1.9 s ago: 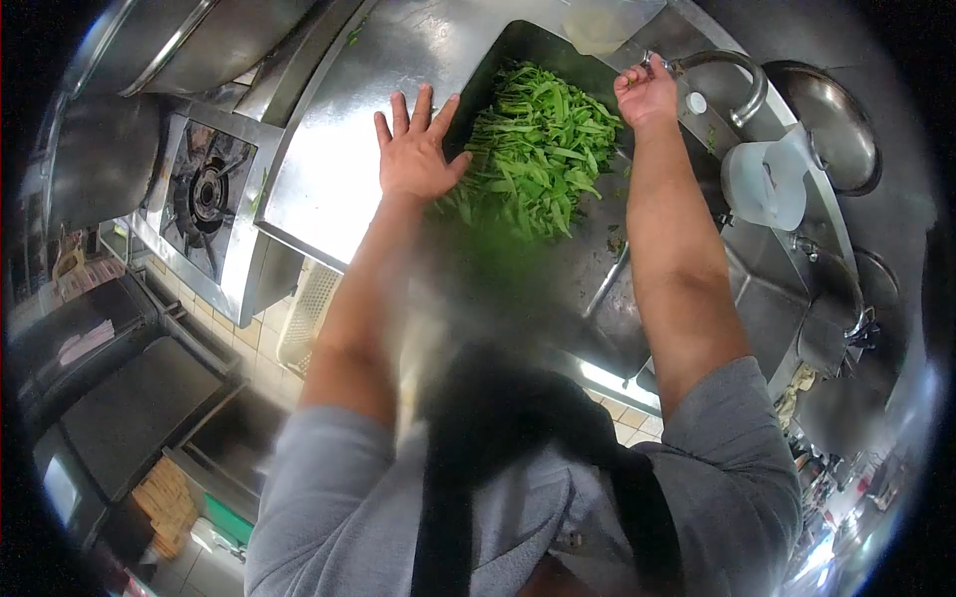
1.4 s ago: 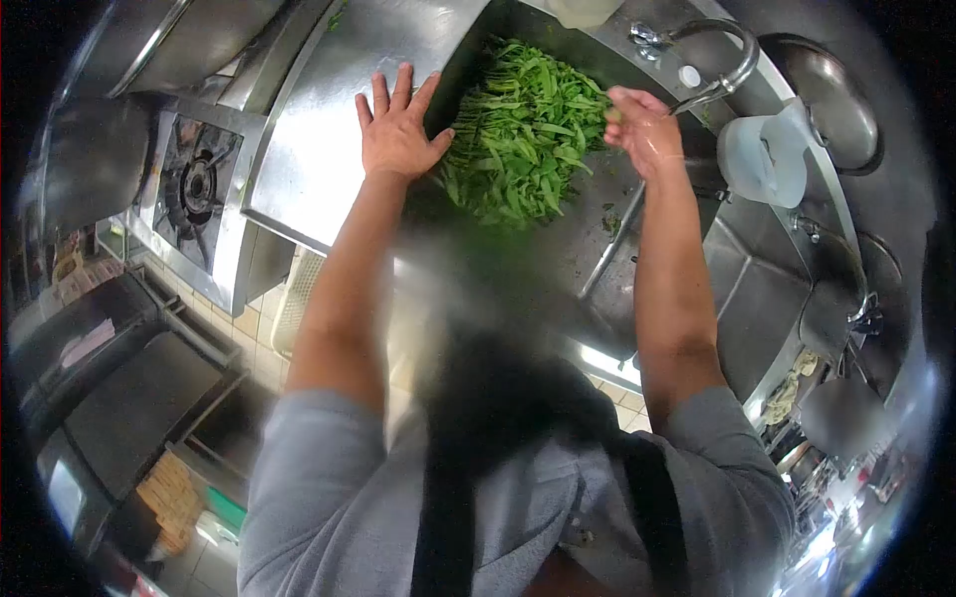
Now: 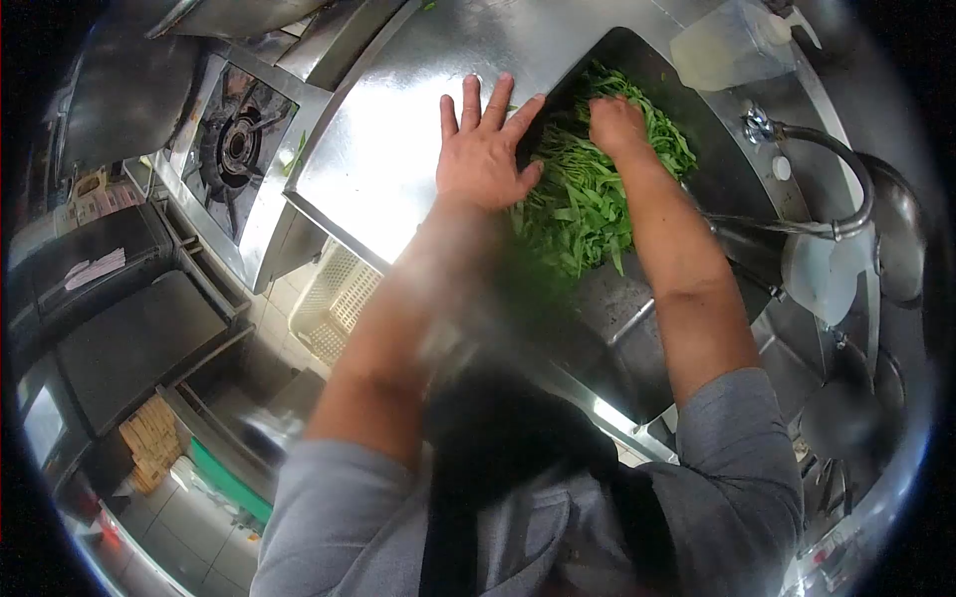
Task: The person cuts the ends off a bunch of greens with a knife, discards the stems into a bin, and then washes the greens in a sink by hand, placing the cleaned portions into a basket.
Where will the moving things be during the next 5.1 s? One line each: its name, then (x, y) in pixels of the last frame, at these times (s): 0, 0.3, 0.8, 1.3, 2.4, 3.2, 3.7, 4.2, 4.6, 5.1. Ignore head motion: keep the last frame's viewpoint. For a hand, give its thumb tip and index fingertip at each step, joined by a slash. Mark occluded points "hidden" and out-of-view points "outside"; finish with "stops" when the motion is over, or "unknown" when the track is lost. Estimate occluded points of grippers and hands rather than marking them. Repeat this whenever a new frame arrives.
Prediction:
bunch of leafy greens: (620, 127) (618, 130) (617, 125) (635, 127) (623, 130) (646, 112) (660, 135) (720, 210) (754, 250) (724, 263)
right hand: (596, 119)/(596, 109) (601, 126)/(602, 108) (603, 120)/(597, 101) (635, 96)/(637, 85) (594, 111)/(610, 87) (646, 80)/(656, 64) (678, 105)/(684, 101) (761, 186)/(761, 180) (817, 246)/(817, 236) (770, 232)/(760, 222)

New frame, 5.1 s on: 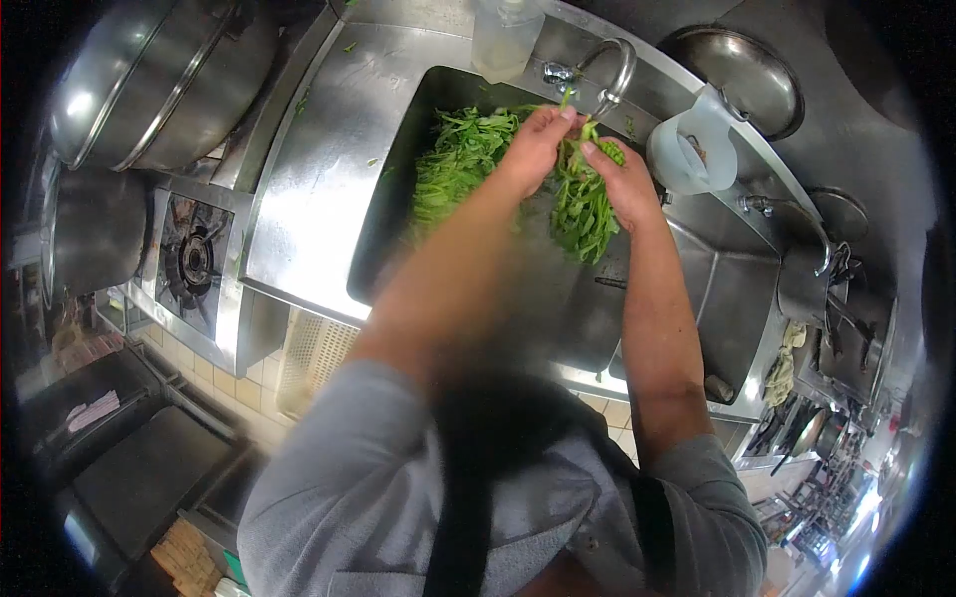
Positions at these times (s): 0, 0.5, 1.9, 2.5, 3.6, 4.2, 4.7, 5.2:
bunch of leafy greens: (584, 194) (579, 183) (632, 197) (647, 215) (665, 226) (627, 202) (578, 190) (558, 176)
left hand: (572, 108)/(582, 117) (581, 128)/(572, 109) (614, 137)/(603, 120) (574, 131)/(570, 124) (426, 163)/(423, 148) (535, 145)/(523, 141) (585, 131)/(560, 112) (576, 115)/(569, 114)
right hand: (588, 142)/(588, 143) (578, 87)/(569, 102) (639, 218)/(636, 199) (666, 249)/(660, 229) (669, 244)/(665, 227) (627, 213)/(625, 195) (578, 200)/(573, 184) (584, 130)/(584, 130)

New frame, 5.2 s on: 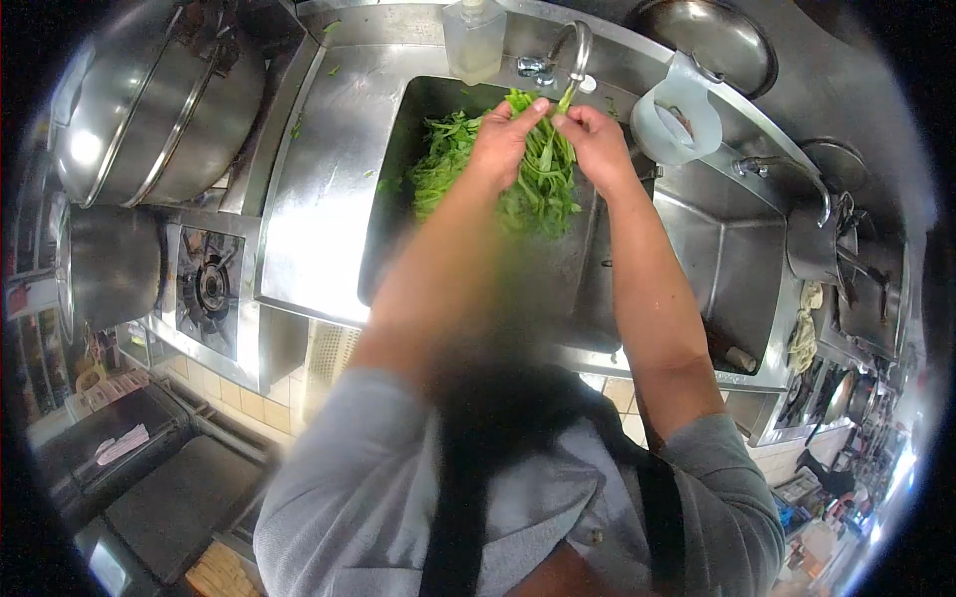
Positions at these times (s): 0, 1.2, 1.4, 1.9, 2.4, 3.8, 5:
bunch of leafy greens: (541, 161) (512, 150) (512, 152) (543, 174) (542, 167) (548, 179) (543, 178)
left hand: (545, 99)/(541, 101) (521, 96)/(516, 92) (524, 106)/(522, 102) (552, 114)/(549, 112) (554, 112)/(553, 109) (557, 146)/(548, 127) (544, 142)/(532, 132)
right hand: (559, 113)/(561, 115) (553, 127)/(550, 118) (570, 116)/(563, 114) (556, 128)/(560, 126) (562, 132)/(561, 125) (563, 134)/(562, 128) (582, 111)/(576, 118)

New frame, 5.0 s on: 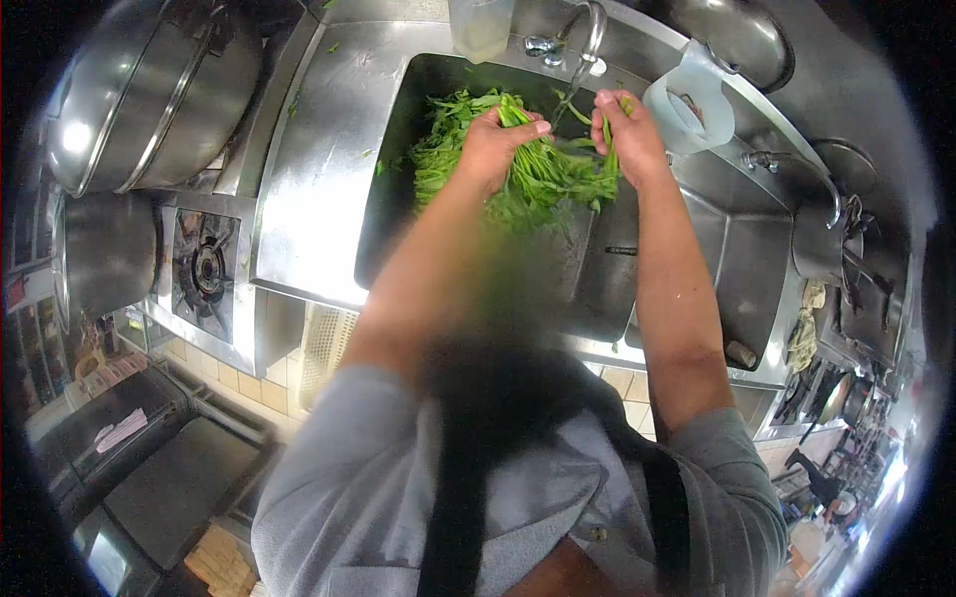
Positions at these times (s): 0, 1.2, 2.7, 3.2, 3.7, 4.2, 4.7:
bunch of leafy greens: (550, 161) (559, 163) (630, 181) (574, 158) (589, 138) (572, 138) (562, 158)
left hand: (551, 124)/(540, 113) (564, 125)/(549, 109) (569, 71)/(556, 70) (577, 125)/(576, 127) (528, 123)/(521, 124) (527, 141)/(527, 142) (549, 132)/(543, 135)
right hand: (592, 94)/(585, 101) (563, 102)/(571, 100) (622, 182)/(631, 173) (599, 172)/(624, 172) (652, 74)/(642, 75) (603, 69)/(599, 69) (560, 103)/(562, 104)

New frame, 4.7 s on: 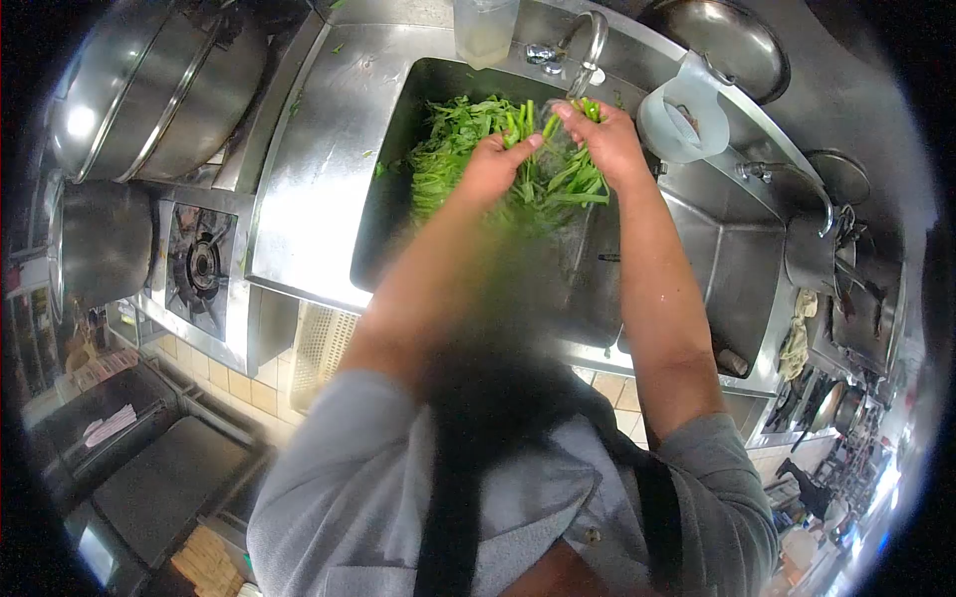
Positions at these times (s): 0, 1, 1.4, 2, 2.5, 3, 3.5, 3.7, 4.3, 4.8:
bunch of leafy greens: (560, 164) (608, 157) (605, 139) (641, 127) (584, 181) (629, 156) (630, 131) (648, 140) (366, 231) (340, 327)
left hand: (548, 138)/(541, 141) (525, 140)/(523, 145) (535, 146)/(526, 158) (534, 148)/(535, 146) (580, 144)/(588, 130) (555, 145)/(558, 131) (554, 150)/(548, 134) (538, 189)/(517, 154) (402, 260)/(386, 242) (355, 326)/(360, 328)
right hand: (559, 110)/(561, 111) (603, 90)/(599, 93) (618, 77)/(612, 81) (686, 69)/(675, 69) (564, 118)/(569, 116) (638, 90)/(635, 92) (651, 68)/(647, 69) (661, 83)/(660, 84) (499, 167)/(488, 147) (534, 100)/(530, 99)

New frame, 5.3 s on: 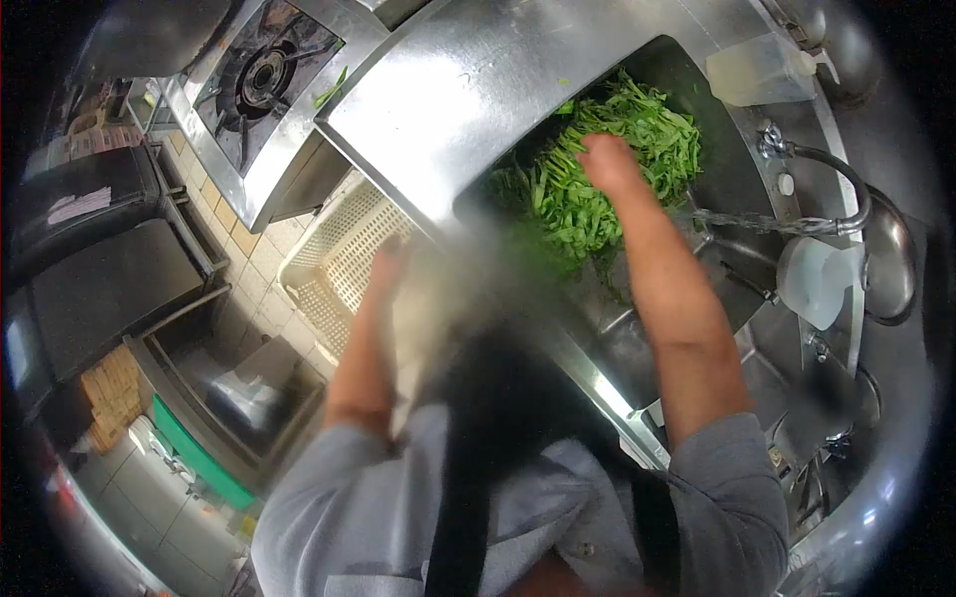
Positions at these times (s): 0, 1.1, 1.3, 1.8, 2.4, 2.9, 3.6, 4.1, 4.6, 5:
bunch of leafy greens: (590, 167) (638, 166) (669, 179) (754, 253) (757, 256) (756, 252) (772, 289) (765, 298) (780, 336) (763, 291)
left hand: (411, 239)/(398, 230) (601, 178)/(615, 130) (586, 181)/(607, 147) (596, 188)/(603, 139) (786, 249)/(771, 213) (753, 232)/(747, 194) (773, 237)/(775, 213) (775, 217)/(766, 187) (729, 223)/(730, 196) (794, 263)/(782, 251)
right hand: (578, 153)/(584, 143) (641, 143)/(653, 129) (696, 163)/(709, 151) (791, 225)/(791, 208) (761, 249)/(782, 221) (741, 296)/(742, 283) (756, 311)/(759, 298) (761, 333)/(773, 310) (770, 358)/(771, 337) (743, 302)/(748, 282)

